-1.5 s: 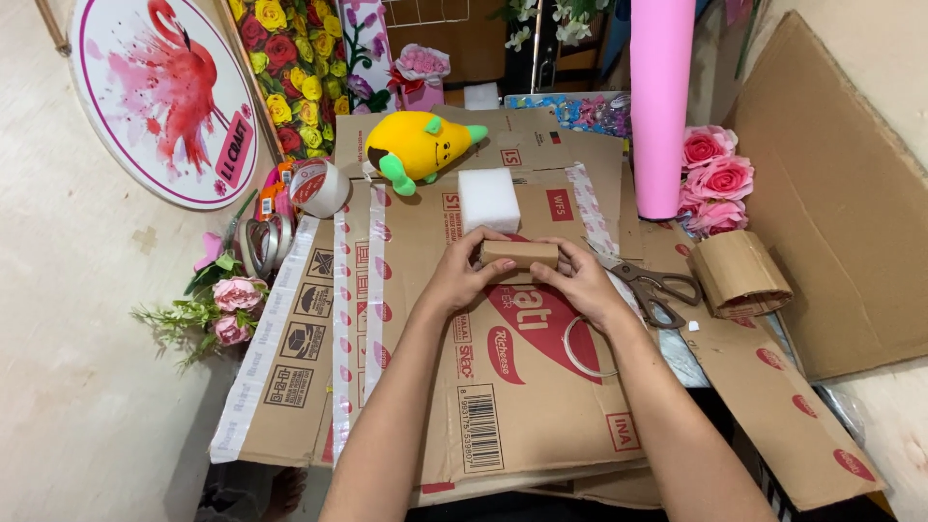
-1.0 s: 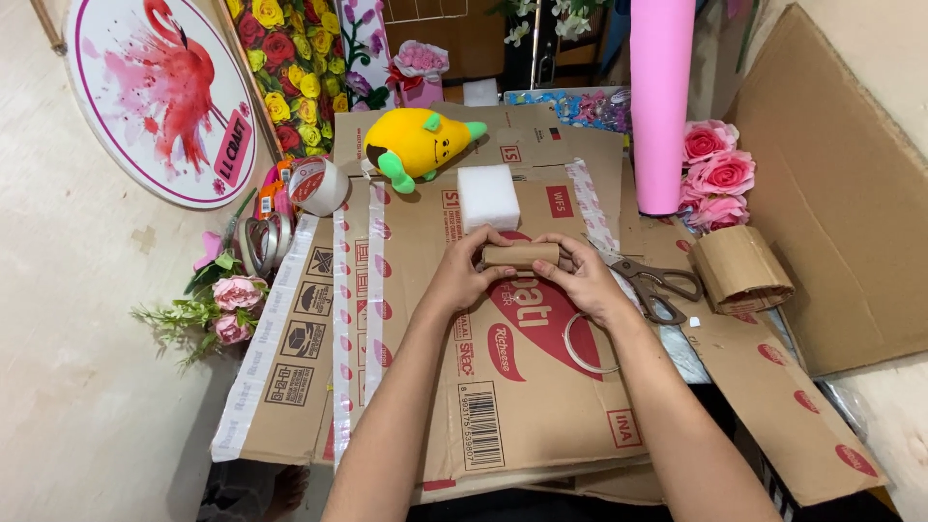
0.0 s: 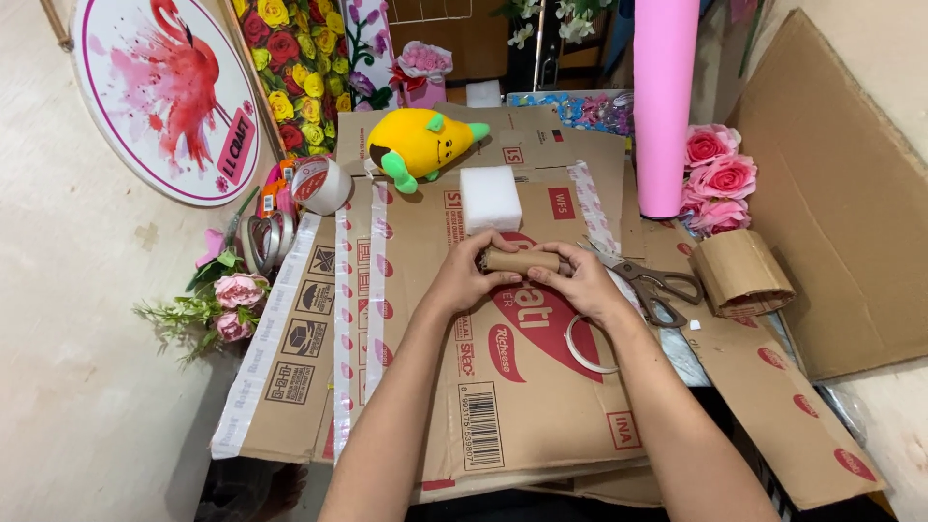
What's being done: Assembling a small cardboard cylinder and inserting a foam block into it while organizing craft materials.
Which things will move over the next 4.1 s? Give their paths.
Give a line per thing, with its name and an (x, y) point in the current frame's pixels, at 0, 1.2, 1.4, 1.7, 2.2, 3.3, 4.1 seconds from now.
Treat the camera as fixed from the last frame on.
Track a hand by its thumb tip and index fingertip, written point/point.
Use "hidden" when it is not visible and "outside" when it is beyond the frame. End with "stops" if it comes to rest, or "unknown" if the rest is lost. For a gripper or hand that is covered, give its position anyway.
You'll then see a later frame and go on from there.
left hand: (519, 283)/(513, 252) (524, 283)/(519, 242) (524, 282)/(516, 241) (531, 288)/(513, 252) (520, 261)/(516, 239) (523, 271)/(519, 255) (527, 289)/(518, 257)
right hand: (529, 274)/(531, 249) (528, 279)/(529, 241) (523, 288)/(524, 249) (523, 289)/(522, 250) (510, 276)/(517, 261) (513, 284)/(512, 271) (508, 271)/(517, 267)

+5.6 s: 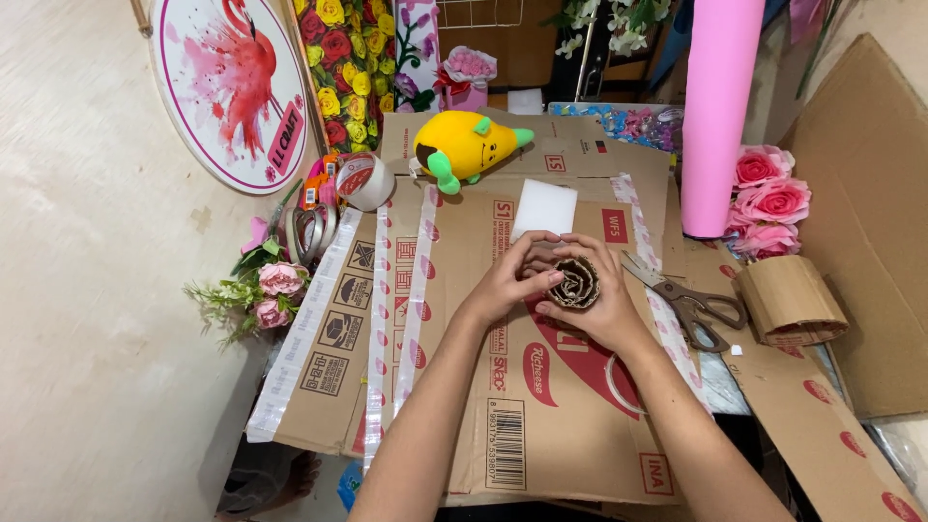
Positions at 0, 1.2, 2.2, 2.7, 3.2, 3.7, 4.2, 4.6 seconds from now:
rolled brown cardboard strip: (573, 283) (564, 263) (567, 267) (563, 273) (569, 273) (571, 277) (575, 272) (581, 271)
left hand: (563, 277)/(561, 236) (552, 279)/(543, 238) (548, 271)/(523, 208) (534, 275)/(542, 232) (569, 289)/(555, 246) (561, 271)/(553, 250) (550, 260)/(557, 242) (545, 264)/(579, 257)
right hand: (536, 312)/(556, 255) (572, 271)/(591, 235) (604, 269)/(609, 239) (610, 261)/(612, 234) (576, 278)/(596, 232) stops

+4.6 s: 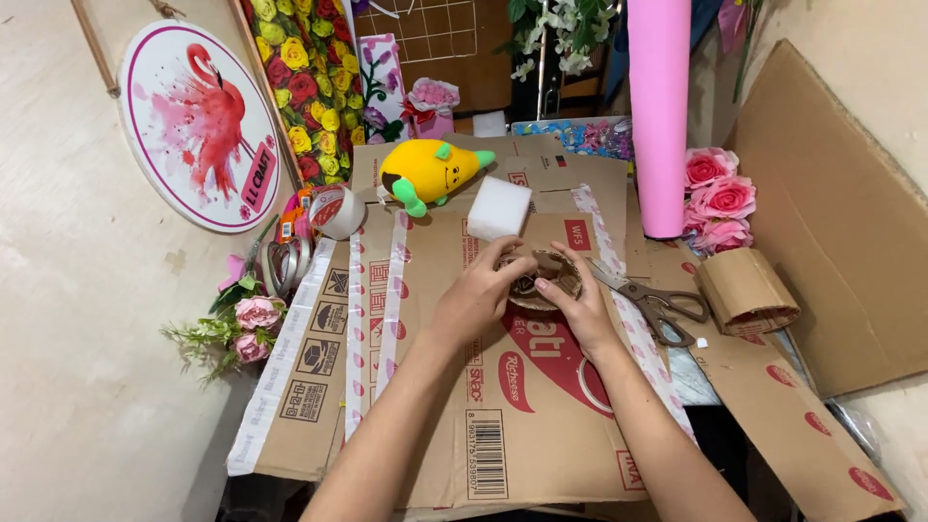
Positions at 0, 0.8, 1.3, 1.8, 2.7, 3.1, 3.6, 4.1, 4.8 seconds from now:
rolled brown cardboard strip: (541, 278) (549, 282) (546, 285) (541, 288) (525, 290) stops
left hand: (506, 275)/(537, 266) (535, 292)/(536, 259) (526, 270)/(514, 269) (521, 261)/(533, 240) (513, 262)/(530, 258) (515, 258)/(531, 249) (522, 290)/(529, 260) (536, 254)/(536, 241) (521, 254)/(521, 243)
right hand: (532, 281)/(551, 242) (549, 275)/(559, 237) (542, 287)/(554, 237) (542, 279)/(555, 240) (538, 283)/(549, 243) (540, 290)/(537, 258) (540, 283)/(541, 251) (555, 265)/(555, 241) (536, 286)/(539, 260)

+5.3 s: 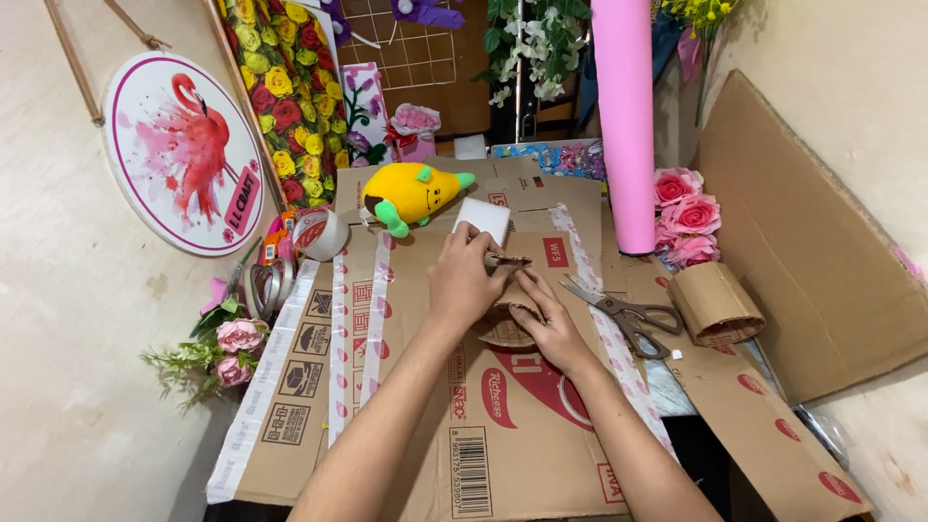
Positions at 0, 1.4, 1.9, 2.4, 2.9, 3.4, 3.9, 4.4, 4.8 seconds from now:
rolled brown cardboard strip: (509, 307) (499, 309) (481, 309) (482, 304) (483, 303) (476, 313) (478, 311) (484, 297) (479, 296)
white foam block: (481, 222) (481, 222) (481, 222) (481, 222) (487, 229) (484, 269) (472, 297) stops
left hand: (508, 269)/(496, 261) (480, 285)/(492, 260) (459, 281)/(465, 260) (454, 284)/(459, 263) (459, 280)/(452, 257) (457, 276)/(474, 275) (461, 281)/(472, 267) (460, 281)/(469, 264) (464, 248)/(475, 255)
right hand: (511, 309)/(515, 271) (519, 281)/(509, 277) (498, 298)/(492, 258) (503, 260)/(493, 248) (477, 241)/(513, 217) (481, 288)/(481, 216) (473, 299)/(467, 245) (450, 344)/(504, 256) (456, 343)/(499, 254)

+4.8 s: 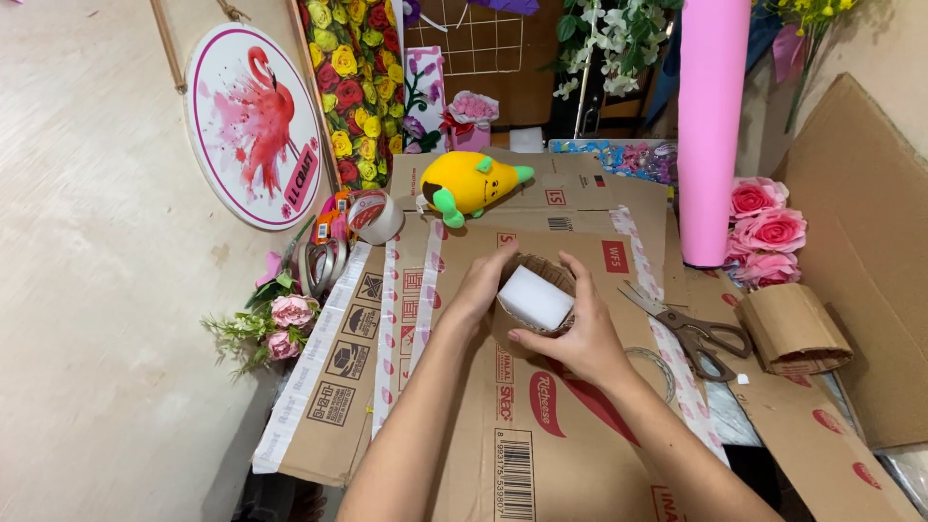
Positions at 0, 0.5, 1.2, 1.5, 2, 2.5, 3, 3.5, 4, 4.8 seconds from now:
white foam block: (535, 297) (535, 294) (546, 288) (549, 285) (548, 287) (550, 291) (546, 284) (541, 285) (541, 281) (553, 264)
left hand: (531, 246)/(536, 254) (514, 221)/(545, 252) (495, 260)/(530, 254) (508, 252)/(533, 245) (524, 253)/(541, 247) (495, 264)/(522, 255) (572, 337)/(529, 244) (560, 338)/(525, 256) (554, 339)/(525, 259) (562, 345)/(501, 238)
right hand: (510, 344)/(562, 256) (509, 333)/(551, 256) (512, 318)/(569, 262) (522, 316)/(567, 259) (524, 319)/(558, 245) (519, 318)/(566, 265) (609, 298)/(584, 257) (568, 279)/(586, 258) (524, 299)/(557, 276) (571, 252)/(572, 262)

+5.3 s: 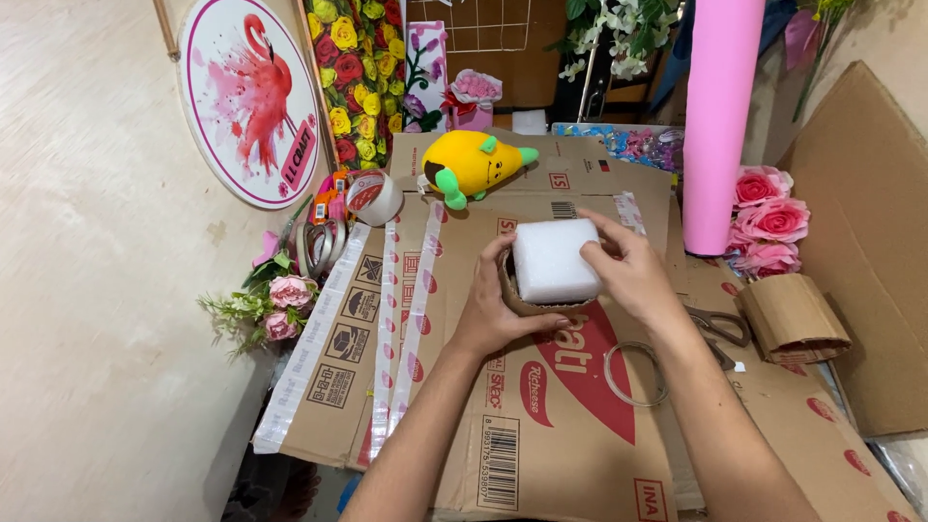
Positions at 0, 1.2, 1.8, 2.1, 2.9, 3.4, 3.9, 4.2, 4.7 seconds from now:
rolled brown cardboard strip: (545, 286) (550, 290) (549, 293) (551, 297) (557, 295) (562, 298) (556, 310) stops
white foam block: (557, 261) (550, 287) (550, 287) (551, 294) (557, 294) (559, 297) (555, 307) stops
left hand: (563, 332)/(511, 238) (548, 342)/(525, 241) (534, 278)/(532, 244) (534, 284)/(534, 246) (565, 349)/(539, 251) (534, 349)/(541, 252) (509, 288)/(550, 255) (528, 341)/(548, 258) (535, 343)/(539, 257)
right hand: (584, 250)/(580, 214) (586, 234)/(581, 238) (563, 259)/(568, 245) (551, 272)/(564, 244) (567, 294)/(591, 267) (608, 237)/(594, 245) (584, 233)/(570, 236) (582, 226)/(551, 238) (581, 279)/(598, 260)

